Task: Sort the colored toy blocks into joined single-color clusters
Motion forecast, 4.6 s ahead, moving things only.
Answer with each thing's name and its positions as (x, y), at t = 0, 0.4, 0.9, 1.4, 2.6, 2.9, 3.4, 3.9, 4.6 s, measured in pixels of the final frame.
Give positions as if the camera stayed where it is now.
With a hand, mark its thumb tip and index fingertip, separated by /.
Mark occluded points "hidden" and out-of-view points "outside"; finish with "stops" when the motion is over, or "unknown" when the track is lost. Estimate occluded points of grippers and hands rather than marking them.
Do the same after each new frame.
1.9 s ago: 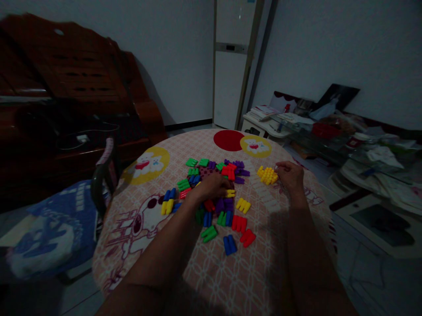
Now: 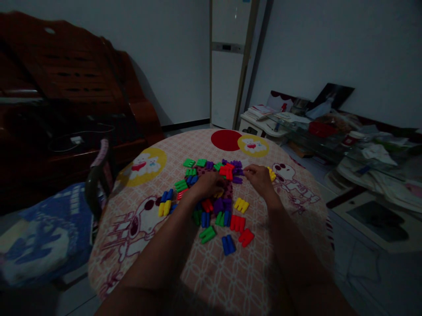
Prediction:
yellow toy block: (241, 205) (241, 207) (247, 189) (262, 181) hidden hidden hidden hidden hidden
yellow toy block: (165, 208) (165, 208) (165, 208) (165, 208) (165, 208) (159, 209) (161, 212) (168, 201) (273, 183)
yellow toy block: (220, 193) (221, 188) (224, 183) stops
left hand: (220, 189)/(224, 189) (219, 192)/(222, 193) (217, 177)/(219, 175) (217, 176)/(219, 175) (141, 145)/(143, 143) (139, 146)/(141, 144) (150, 146)/(149, 145) (148, 146)/(149, 145) (164, 148)/(164, 146)
right hand: (245, 172)/(243, 174) (238, 200)/(240, 198) (246, 189)/(245, 187) (264, 181)/(265, 184) (209, 193)/(207, 192) (164, 216)/(160, 216) (166, 218)/(163, 213) (169, 204)/(165, 206) (278, 183)/(274, 182)

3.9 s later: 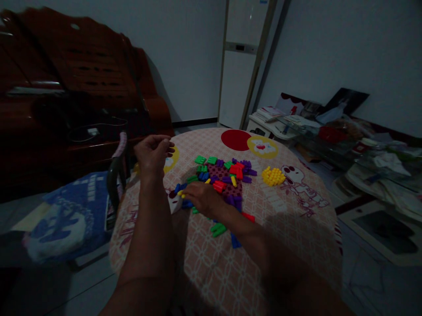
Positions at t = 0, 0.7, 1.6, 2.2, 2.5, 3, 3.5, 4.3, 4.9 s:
yellow toy block: (182, 194) (282, 185) hidden hidden hidden hidden hidden hidden hidden
yellow toy block: (208, 181) (208, 181) (208, 181) (230, 177) (245, 182) (244, 189) (285, 181) hidden hidden
yellow toy block: (233, 181) (233, 181) (233, 181) (233, 181) (233, 181) (233, 181) (233, 181) (233, 181) (280, 179)
left hand: (168, 141)/(169, 140) (182, 144)/(181, 142) (211, 172)/(211, 170) (229, 178)/(231, 175) (245, 181)/(249, 180) (249, 185)/(250, 183) (247, 181)/(248, 179) (237, 172)/(237, 170) (233, 182)/(238, 179)
right hand: (184, 197)/(180, 199) (288, 185)/(283, 183) (282, 188)/(282, 188) (257, 188)/(255, 185) (250, 188)/(247, 186) (253, 187)/(246, 185) (290, 178)/(289, 177) (287, 184)/(282, 181) (278, 182)/(275, 176)

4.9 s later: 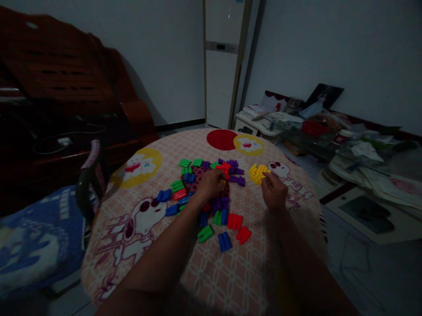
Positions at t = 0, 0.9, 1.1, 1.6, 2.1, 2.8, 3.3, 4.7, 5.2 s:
purple toy block: hidden hidden hidden (216, 204) (216, 204) (215, 205) (282, 164) (283, 175) (283, 175)
purple toy block: hidden hidden hidden (233, 163) (233, 163) (233, 163) (233, 163) (241, 165) (293, 174)
left hand: (220, 183)/(224, 180) (220, 172)/(220, 173) (210, 170)/(211, 169) (213, 182)/(215, 179) (211, 174)/(212, 173) (206, 177)/(212, 174) stops
right hand: (264, 179)/(260, 173) (267, 184)/(266, 183) (267, 184)/(265, 182) (254, 185)/(251, 184) (245, 188)/(241, 183) (213, 213)/(215, 202) (282, 166)/(284, 166) (245, 169)/(237, 164) (294, 174)/(295, 172)

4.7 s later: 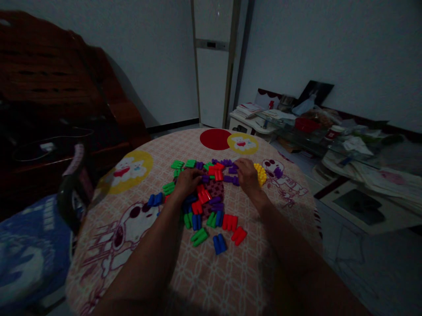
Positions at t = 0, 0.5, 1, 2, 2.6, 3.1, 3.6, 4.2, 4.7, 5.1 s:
purple toy block: (235, 164) (287, 171) (284, 171) hidden hidden hidden hidden hidden hidden hidden
purple toy block: (216, 201) (216, 201) (216, 201) (216, 202) (282, 159) (284, 171) (284, 171) hidden hidden hidden
purple toy block: (236, 181) (236, 181) (236, 181) (236, 181) (236, 181) (236, 181) (236, 181) (235, 180) (280, 169) (284, 171)
left hand: (200, 178)/(204, 174) (200, 178)/(204, 174) (200, 179)/(204, 175) (186, 171)/(188, 169) stops
right hand: (239, 169)/(231, 164) (289, 171)/(289, 169) (285, 170)/(284, 167) (216, 203)/(214, 202) (283, 160)/(285, 156) (287, 170)/(287, 171) (290, 170)/(287, 167) (233, 185)/(230, 178) (287, 163)/(286, 160) (294, 172)/(292, 172)

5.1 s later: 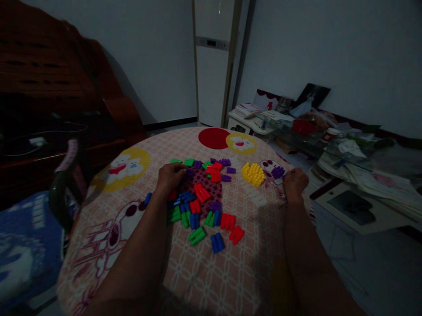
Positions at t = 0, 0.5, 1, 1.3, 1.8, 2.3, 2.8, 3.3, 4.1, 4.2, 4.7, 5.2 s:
purple toy block: (226, 178) (226, 178) (225, 178) (232, 172) (275, 173) hidden hidden hidden hidden hidden hidden hidden
purple toy block: hidden hidden hidden hidden hidden hidden hidden hidden hidden hidden (266, 165) (277, 171)
purple toy block: hidden hidden hidden hidden hidden hidden hidden (233, 185) (232, 195) stops
right hand: (291, 173)/(289, 173) (289, 166)/(285, 169) (225, 182)/(225, 180) (234, 175)/(234, 174) (277, 171)/(275, 170) (269, 164)/(267, 165) (214, 160)/(209, 160) (224, 174)/(223, 175) (229, 185)/(225, 185) (232, 183)/(228, 183) (265, 163)/(261, 161) (280, 172)/(276, 172)

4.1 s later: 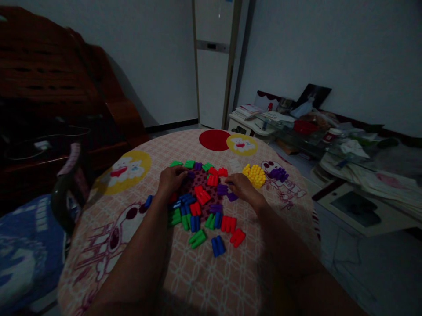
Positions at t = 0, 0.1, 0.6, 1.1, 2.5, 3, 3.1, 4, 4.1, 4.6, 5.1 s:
purple toy block: hidden hidden (267, 166) (278, 173) hidden hidden hidden hidden hidden hidden hidden
purple toy block: hidden hidden (241, 192) (241, 192) (247, 185) (288, 174) (287, 177) (282, 178) (282, 177) hidden hidden
right hand: (230, 187)/(226, 187) (233, 185)/(229, 185) (266, 164)/(262, 162) (281, 174)/(278, 173) (249, 190)/(242, 189) (291, 177)/(285, 172) (292, 177)/(285, 173) (288, 180)/(282, 174) (287, 179)/(281, 174) (269, 171)/(277, 163) (275, 172)/(275, 165)

